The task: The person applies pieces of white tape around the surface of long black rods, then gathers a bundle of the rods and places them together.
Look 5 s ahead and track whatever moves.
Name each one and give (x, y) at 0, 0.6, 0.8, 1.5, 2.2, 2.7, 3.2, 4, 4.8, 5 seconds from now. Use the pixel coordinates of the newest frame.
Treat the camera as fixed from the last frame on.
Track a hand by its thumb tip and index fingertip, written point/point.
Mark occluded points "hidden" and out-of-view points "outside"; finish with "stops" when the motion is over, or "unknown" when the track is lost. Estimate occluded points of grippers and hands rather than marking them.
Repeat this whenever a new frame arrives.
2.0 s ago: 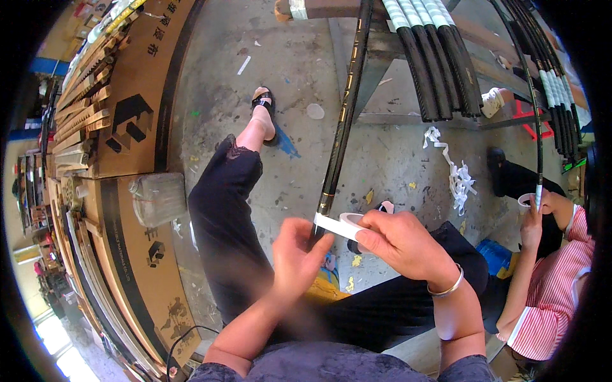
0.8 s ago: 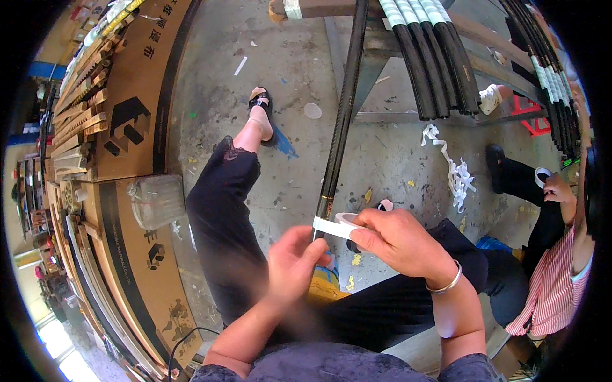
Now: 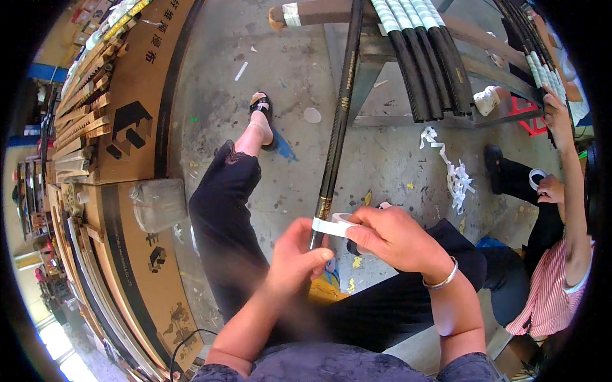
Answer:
white tape roll: (346, 225) (346, 224) (345, 224) (344, 225) (347, 226) (344, 229) (327, 226) stops
left hand: (328, 243)/(322, 231) (327, 243)/(325, 236) (326, 243)/(321, 234) (319, 241)/(310, 233) (314, 244)/(310, 234) (311, 246)/(318, 232) (326, 263)/(322, 237) (330, 266)/(329, 251) (329, 269)/(329, 252) (327, 267)/(327, 246)
right hand: (350, 232)/(358, 232) (349, 231)/(361, 234) (348, 230)/(361, 233) (344, 230)/(357, 233) (339, 234)/(349, 226) (331, 232)/(347, 234) (325, 229)/(333, 228) (321, 229)/(326, 229) (325, 230)/(330, 229) (326, 230)/(330, 229)

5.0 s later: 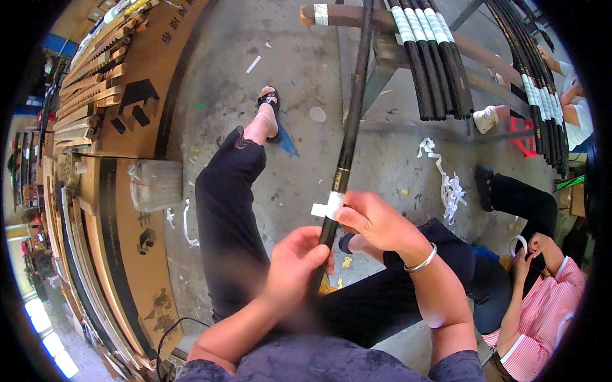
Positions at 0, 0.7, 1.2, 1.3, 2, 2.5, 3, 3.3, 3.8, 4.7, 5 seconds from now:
white tape roll: (327, 211) (328, 213) (330, 215) (330, 214) (335, 217) (334, 216) (334, 217) (335, 215) (349, 215) (352, 225) (348, 222)
left hand: (329, 249)/(328, 231) (338, 249)/(336, 233) (337, 247)/(338, 235) (338, 247)/(338, 235) (340, 249)/(339, 232) (340, 246)/(339, 235) (332, 241)/(334, 229) (333, 241)/(332, 223) (342, 246)/(333, 211) (324, 238)/(316, 207) (326, 239)/(326, 212)
right hand: (331, 212)/(332, 215) (332, 215)/(331, 214) (334, 215)/(333, 219) (334, 215)/(333, 219) (338, 219)/(338, 220) (337, 219)/(341, 220) (337, 219)/(341, 220) (337, 219)/(341, 220) (332, 223)/(340, 220) (338, 227)/(354, 228) (329, 226)/(342, 227)

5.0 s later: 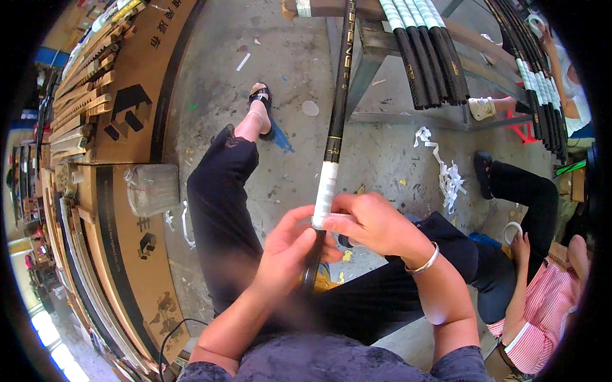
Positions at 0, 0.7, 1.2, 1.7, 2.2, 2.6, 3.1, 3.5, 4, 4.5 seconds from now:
white tape roll: (338, 219) (336, 215) (331, 220) (328, 193) (226, 162) (276, 75) (321, 23) (308, 12) stops
long black rod: (338, 115) (343, 116) (324, 103) (235, 70) (76, 140) (75, 167) (85, 106) outside outside outside
left hand: (319, 235)/(319, 208) (337, 219)/(330, 215) (317, 221)/(306, 215) (239, 231)/(273, 190) (138, 245)/(149, 229) (146, 269)/(154, 257) (149, 243)/(166, 235) (252, 225)/(262, 194) (348, 93)/(348, 60) (209, 175)/(215, 160)
right hand: (323, 223)/(337, 222) (326, 218)/(340, 221) (328, 227)/(322, 211) (329, 195)/(338, 196) (243, 184)/(231, 157) (283, 67)/(295, 70) (325, 22)/(350, 18) (308, 113)/(304, 99) (434, 59)/(430, 43) (447, 22)/(450, 14)

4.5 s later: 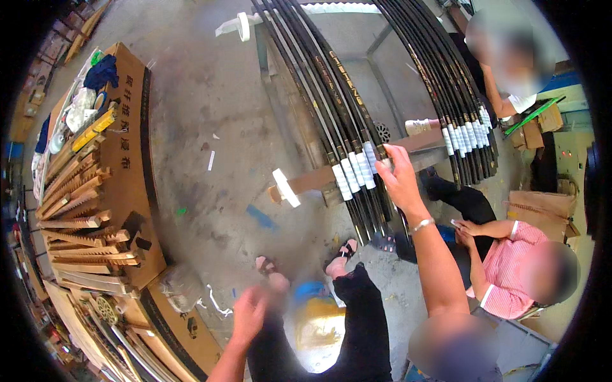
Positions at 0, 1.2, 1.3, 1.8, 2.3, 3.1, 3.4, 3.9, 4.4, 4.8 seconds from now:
small bundle of black rods: (320, 95) (320, 95) (320, 95) (320, 95) (279, 60) (298, 17) (371, 15) (402, 32) (402, 38) hidden
left hand: (264, 297)/(261, 287) (256, 59)/(294, 22) (261, 46)/(302, 16) (266, 8)/outside (256, 3)/(270, 9) outside outside outside outside (444, 41)/(450, 42)
right hand: (381, 165)/(384, 149) (257, 99)/(247, 98) (259, 66)/(246, 67) (232, 23)/(225, 23) (255, 29)/(249, 25) outside outside outside outside (381, 21)/(371, 39)

